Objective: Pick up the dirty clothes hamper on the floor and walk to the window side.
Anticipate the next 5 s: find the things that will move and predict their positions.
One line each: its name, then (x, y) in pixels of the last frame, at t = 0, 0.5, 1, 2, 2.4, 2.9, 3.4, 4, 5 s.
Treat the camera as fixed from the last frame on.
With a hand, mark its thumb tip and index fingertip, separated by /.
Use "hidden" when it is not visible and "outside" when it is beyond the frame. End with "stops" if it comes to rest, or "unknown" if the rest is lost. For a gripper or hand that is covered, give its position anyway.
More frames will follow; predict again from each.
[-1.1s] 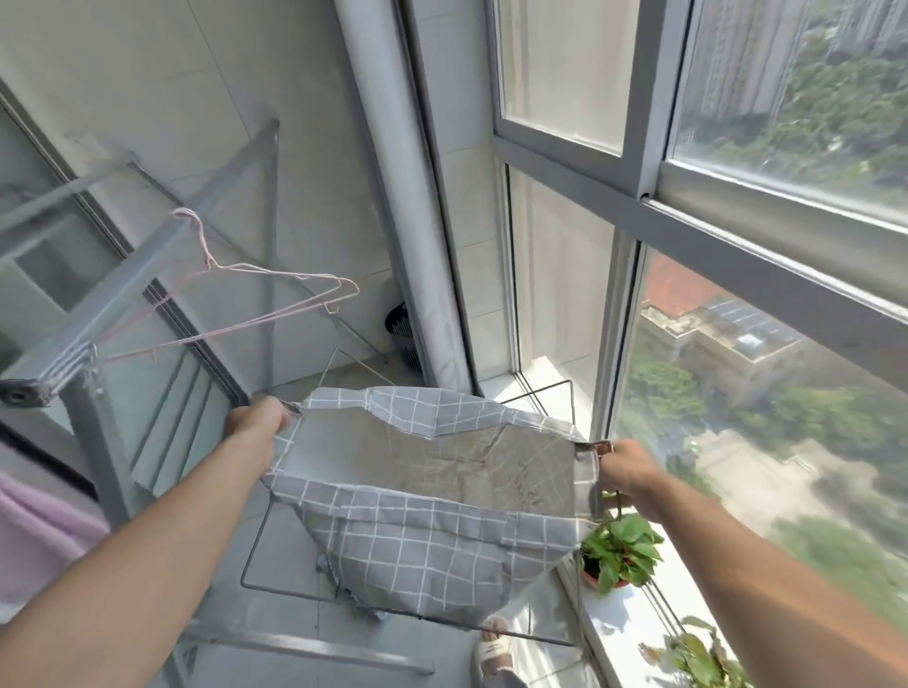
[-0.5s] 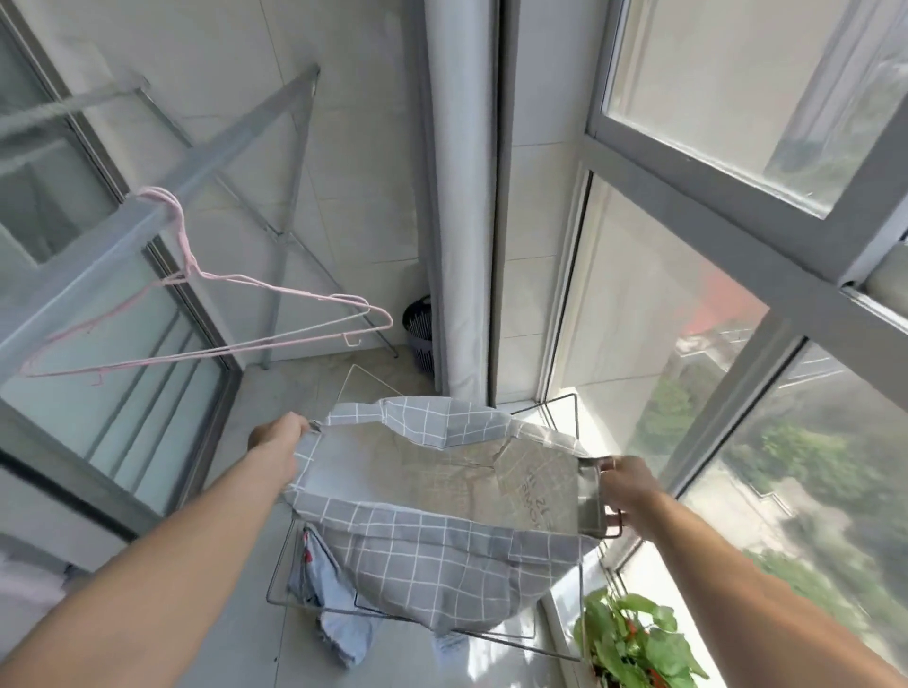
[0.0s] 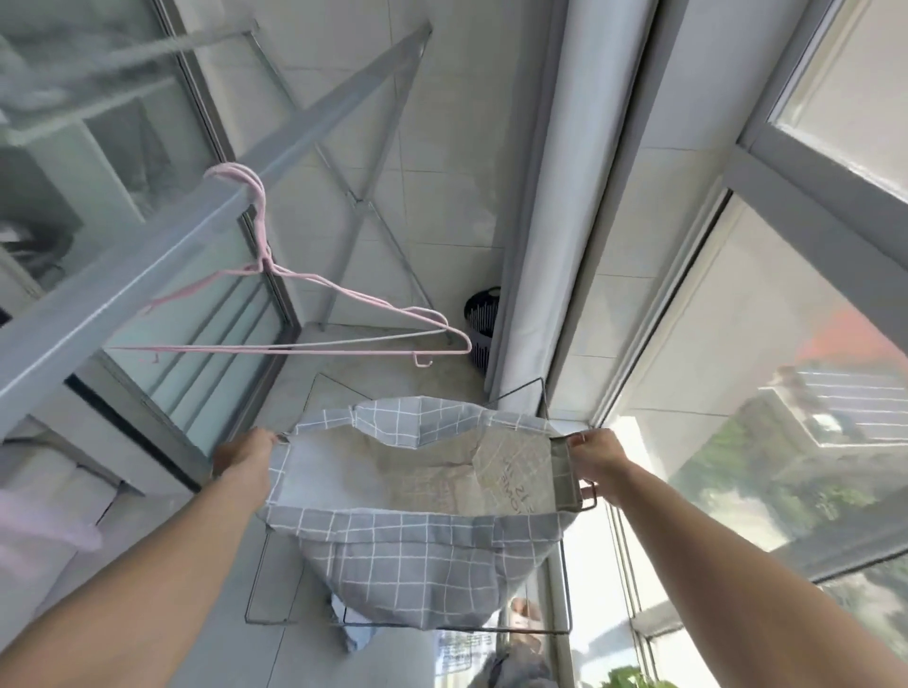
gray checkered fabric hamper with wire frame: (423, 499) (447, 421) (467, 364) (378, 328) (374, 341) (390, 321) (404, 298) (403, 266) (393, 255)
left hand: (279, 442)/(262, 452) (311, 392)/(294, 408) (357, 365)/(346, 381) (293, 372)/(289, 380) (298, 394)/(292, 396) (349, 382)/(346, 383) (358, 355)/(377, 361) (361, 318)/(359, 309) (353, 287)/(348, 281)
right hand: (555, 459)/(555, 461) (554, 367)/(548, 369) (551, 304)/(547, 311) (424, 259)/(421, 259) (410, 268)/(399, 275) (401, 255)/(401, 262) (426, 251)/(425, 257) (441, 233)/(443, 237) (443, 235)/(440, 243)

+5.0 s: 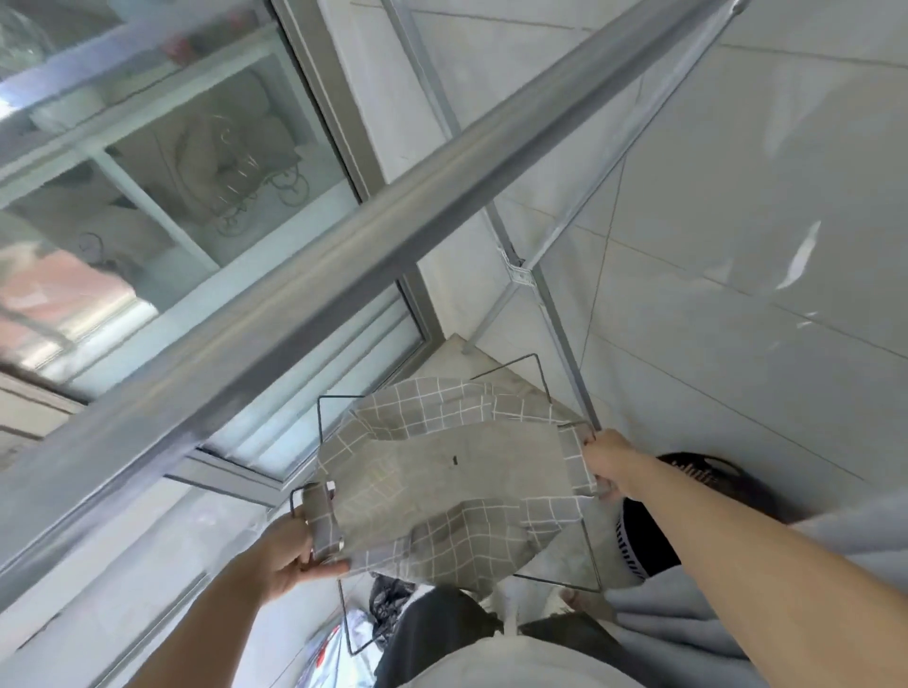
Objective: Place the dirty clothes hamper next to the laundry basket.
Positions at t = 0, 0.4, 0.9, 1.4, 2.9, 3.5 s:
gray checkered fabric hamper with wire frame: (451, 478) (512, 457) (534, 453) (489, 455) (414, 369) (403, 369)
left hand: (320, 555)/(336, 516) (376, 489)/(409, 449) (436, 483)/(462, 455) (382, 476)/(417, 447) (360, 424)/(368, 391) (348, 449)/(349, 411)
right hand: (591, 452)/(584, 453) (641, 486)/(641, 494) (596, 510)/(595, 527) (549, 509)/(565, 529) (432, 458)/(421, 460) (426, 451)/(432, 454)

